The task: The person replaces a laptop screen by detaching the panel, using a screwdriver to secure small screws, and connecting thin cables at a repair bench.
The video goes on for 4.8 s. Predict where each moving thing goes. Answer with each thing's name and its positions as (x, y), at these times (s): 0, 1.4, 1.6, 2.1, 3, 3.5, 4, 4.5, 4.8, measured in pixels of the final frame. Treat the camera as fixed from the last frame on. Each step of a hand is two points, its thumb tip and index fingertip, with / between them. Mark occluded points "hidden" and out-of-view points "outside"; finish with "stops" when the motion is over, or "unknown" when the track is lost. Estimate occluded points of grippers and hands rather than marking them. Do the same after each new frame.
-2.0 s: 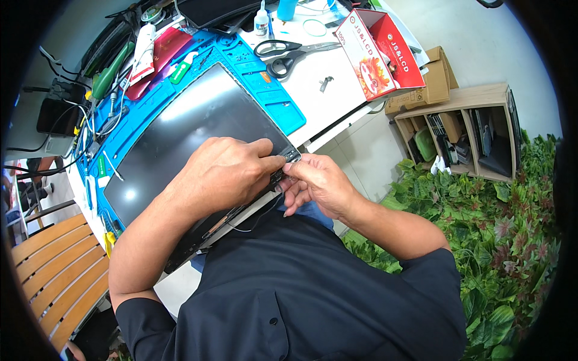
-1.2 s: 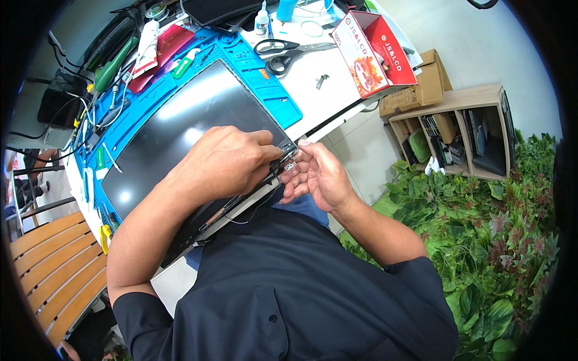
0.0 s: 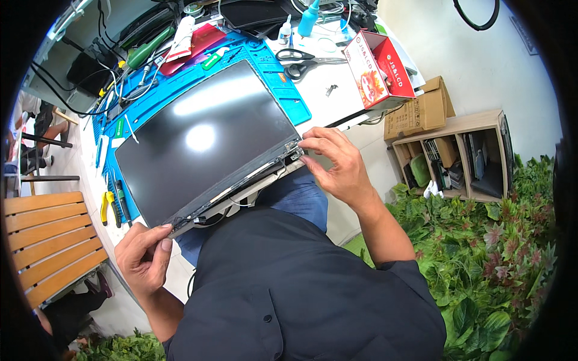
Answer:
small metal hinge: (296, 154) (307, 151) (304, 197) (261, 216) hidden hidden hidden hidden hidden
small metal hinge: (175, 230) (189, 221) (207, 225) (257, 233) (136, 278) hidden hidden hidden hidden
thin black cable: (269, 185) (269, 185) (269, 185) (269, 185) (292, 181) (293, 184) (291, 181) (293, 185) (293, 188)
left hand: (166, 239)/(165, 226) (183, 225)/(183, 212) (215, 229)/(217, 214) (253, 233)/(258, 218) (136, 294)/(126, 275) (118, 286)/(114, 279) (113, 285)/(108, 280) (107, 275)/(102, 272) (103, 271)/(96, 266)
right hand: (307, 158)/(304, 143) (316, 157)/(315, 149) (308, 199)/(307, 189) (278, 227)/(271, 213) (299, 158)/(298, 165) (298, 161)/(302, 164) (297, 160)/(299, 164) (297, 161)/(302, 166) (299, 163)/(302, 169)

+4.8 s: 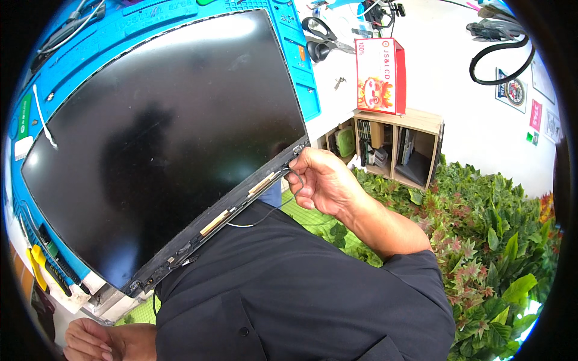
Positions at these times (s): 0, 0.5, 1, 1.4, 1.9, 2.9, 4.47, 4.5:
small metal hinge: hidden outside (218, 302) hidden hidden hidden hidden hidden
thin black cable: (294, 195) (285, 195) hidden hidden hidden (251, 191) stops
left hand: outside outside/(98, 352) (216, 314)/(217, 272) unknown
right hand: (293, 160)/(296, 167) (291, 155)/(289, 163) (288, 156)/(288, 168) (283, 148)/(280, 160) (285, 142)/(279, 157) (290, 143)/(268, 159) (275, 157)/(263, 166) (275, 156)/(263, 166)

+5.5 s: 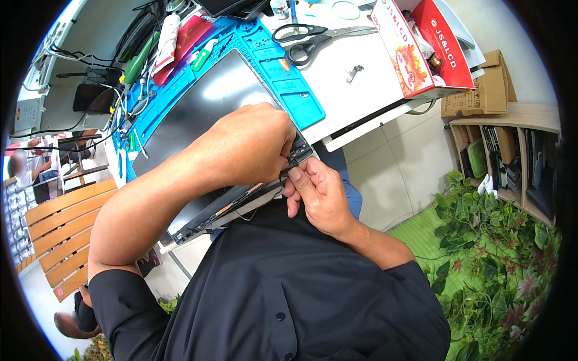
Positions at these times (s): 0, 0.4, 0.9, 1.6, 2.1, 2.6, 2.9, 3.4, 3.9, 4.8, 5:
left hand: (274, 157)/(272, 156) (274, 157)/(272, 155) (272, 158)/(272, 155) (271, 159)/(270, 155) (275, 157)/(276, 149) (277, 153)/(284, 147) (277, 155)/(280, 149) (271, 166)/(277, 158) (261, 175)/(284, 163) (273, 167)/(285, 161) (273, 168)/(286, 161)
right hand: (291, 169)/(288, 179) (292, 169)/(288, 180) (291, 169)/(288, 180) (292, 169)/(290, 180) (299, 167)/(296, 178) (305, 166)/(299, 175) (304, 167)/(299, 176) (302, 169)/(295, 177) (296, 176)/(291, 179) stops

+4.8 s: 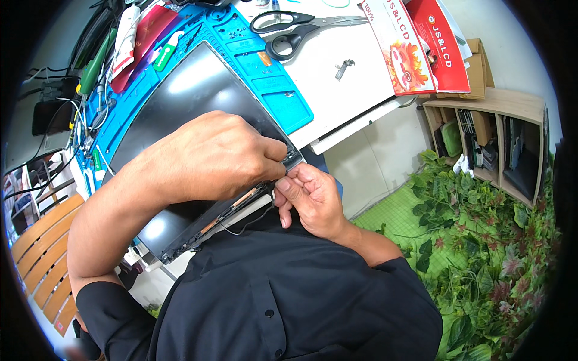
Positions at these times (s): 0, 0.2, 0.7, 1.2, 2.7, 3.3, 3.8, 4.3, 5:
red and white cardboard box: (415, 45) (415, 45) (415, 45) (415, 45) (415, 45) (415, 45) (415, 45) (420, 38) (479, 21)
left hand: (258, 177)/(270, 169) (258, 179)/(272, 169) (256, 179)/(271, 170) (266, 168)/(255, 157) (146, 262)/(142, 254) (152, 289)/(149, 283) (158, 296)/(157, 291) (138, 280)/(135, 274) (136, 271)/(134, 265)
right hand: (279, 180)/(279, 188) (279, 180)/(278, 187) (275, 184)/(271, 180) (275, 185)/(270, 179) (317, 189)/(320, 182) (413, 165)/(416, 168) (393, 166)/(404, 177) (412, 96)/(445, 76) (496, 57)/(509, 55)

